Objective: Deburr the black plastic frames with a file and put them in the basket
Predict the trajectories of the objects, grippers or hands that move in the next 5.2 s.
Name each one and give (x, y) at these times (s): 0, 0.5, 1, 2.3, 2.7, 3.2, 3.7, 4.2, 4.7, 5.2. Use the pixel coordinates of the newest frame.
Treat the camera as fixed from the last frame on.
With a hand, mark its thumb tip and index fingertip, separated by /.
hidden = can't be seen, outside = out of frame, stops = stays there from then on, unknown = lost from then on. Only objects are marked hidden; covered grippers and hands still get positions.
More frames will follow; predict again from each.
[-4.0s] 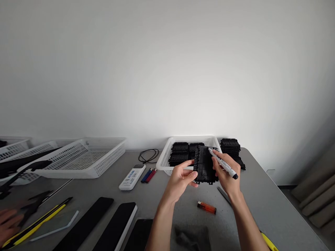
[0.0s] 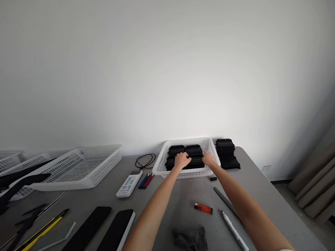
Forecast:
black plastic frame: (229, 160) (229, 160) (229, 160) (230, 156) (211, 163) (198, 161) (188, 157) (189, 158) (191, 159) (194, 161)
left hand: (192, 159)/(189, 157) (195, 164)/(194, 162) (195, 168)/(193, 163) (168, 199)/(170, 197) (187, 185)/(191, 176) (187, 178)/(187, 164) (178, 172)/(178, 160) (178, 174)/(177, 161) (178, 175)/(177, 161) (182, 176)/(181, 163)
right hand: (201, 159)/(203, 157) (201, 156)/(203, 154) (200, 156)/(202, 154) (243, 164)/(237, 160) (222, 180)/(213, 174) (209, 175)/(199, 174) (199, 183)/(196, 182) (208, 211)/(206, 198) (208, 210)/(205, 198) (206, 208)/(204, 196)

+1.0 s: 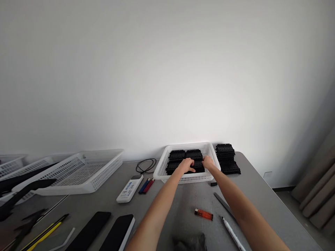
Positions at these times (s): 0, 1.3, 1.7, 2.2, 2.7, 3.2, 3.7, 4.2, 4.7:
black plastic frame: (198, 166) (193, 171) (193, 171) (193, 171) (193, 171) (193, 171) (193, 171) hidden hidden
black plastic frame: (229, 166) (230, 161) (211, 167) (198, 164) (189, 161) (190, 162) (191, 163) (195, 165) (198, 167)
left hand: (196, 173)/(193, 168) (170, 202)/(171, 200) (187, 188)/(192, 180) (188, 181)/(188, 168) (179, 175)/(179, 164) (180, 177)/(178, 164) (179, 178)/(179, 165) (183, 179)/(182, 167) (185, 181)/(185, 168)
right hand: (200, 161)/(203, 159) (243, 169)/(237, 165) (222, 184)/(213, 178) (209, 179)/(199, 177) (199, 188)/(196, 187) (208, 217)/(206, 203) (208, 215)/(205, 203) stops

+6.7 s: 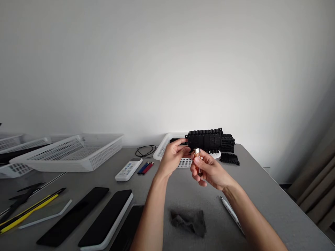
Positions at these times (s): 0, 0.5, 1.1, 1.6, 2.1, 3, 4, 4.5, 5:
black plastic frame: (205, 141) (210, 143) (219, 146) (221, 147) (218, 145) (209, 143) (204, 133) (206, 146) (203, 145)
orange lighter: (198, 160) (200, 162) (206, 161) (208, 160) (211, 159) (217, 155) (224, 145) (227, 144) (221, 148)
left hand: (194, 147)/(193, 140) (198, 150)/(198, 144) (203, 154)/(204, 148) (204, 153)/(205, 149) (204, 151)/(204, 146) (197, 149)/(194, 142) (195, 144)/(191, 139) (198, 147)/(196, 140) (198, 149)/(197, 143)
right hand: (194, 158)/(193, 161) (202, 149)/(200, 164) (209, 152)/(207, 161) (210, 152)/(208, 160) (212, 151)/(211, 158) (219, 147)/(218, 154) (215, 140)/(221, 145) (216, 139)/(220, 147) unknown

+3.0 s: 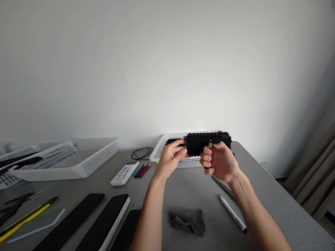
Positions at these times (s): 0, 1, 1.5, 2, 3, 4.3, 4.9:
black plastic frame: (203, 143) (198, 133) (201, 146) (198, 145) (203, 146) (191, 139) (197, 147)
orange lighter: (211, 155) (218, 144) (221, 143) (216, 147) (204, 157) (216, 142) (223, 142)
left hand: (191, 149)/(189, 143) (189, 145)/(186, 140) (193, 147)/(191, 140) (193, 150)/(192, 143) (198, 157)/(197, 153) (188, 146)/(185, 141) (189, 145)/(189, 147)
right hand: (213, 146)/(212, 153) (209, 139)/(216, 144) (210, 139)/(215, 146) unknown

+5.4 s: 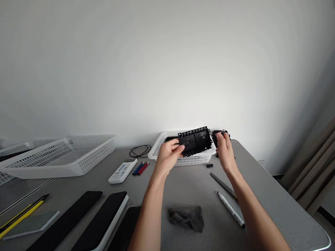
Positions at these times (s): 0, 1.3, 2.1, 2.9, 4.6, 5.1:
black plastic frame: (195, 141) (206, 142) (195, 143) (204, 141) (198, 146) (200, 141)
orange lighter: hidden (200, 153) (213, 147) (202, 155) hidden (204, 153)
left hand: (187, 146)/(186, 145) (195, 150)/(199, 150) (185, 147)/(184, 145) (194, 150)/(195, 152) (190, 145)/(188, 139) (195, 148)/(196, 141)
right hand: (218, 135)/(218, 141) (201, 150)/(201, 157) (214, 142)/(214, 148) (199, 149)/(199, 158) unknown

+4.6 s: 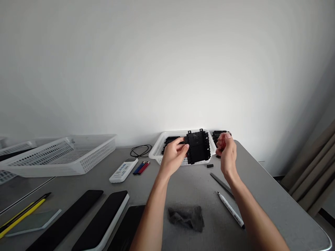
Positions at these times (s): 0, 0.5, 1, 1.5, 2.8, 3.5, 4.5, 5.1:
black plastic frame: (198, 146) (201, 141) (202, 142) (199, 144) (201, 140) (203, 154) stops
orange lighter: hidden (205, 153) (203, 150) (207, 149) (227, 140) (229, 142) (225, 143) (226, 141)
left hand: (191, 145)/(188, 139) (196, 148)/(196, 141) (197, 149)/(198, 142) (195, 148)/(195, 141) (191, 145)/(192, 139) (191, 147)/(189, 139) (189, 143)/(184, 151) (192, 144)/(193, 139)

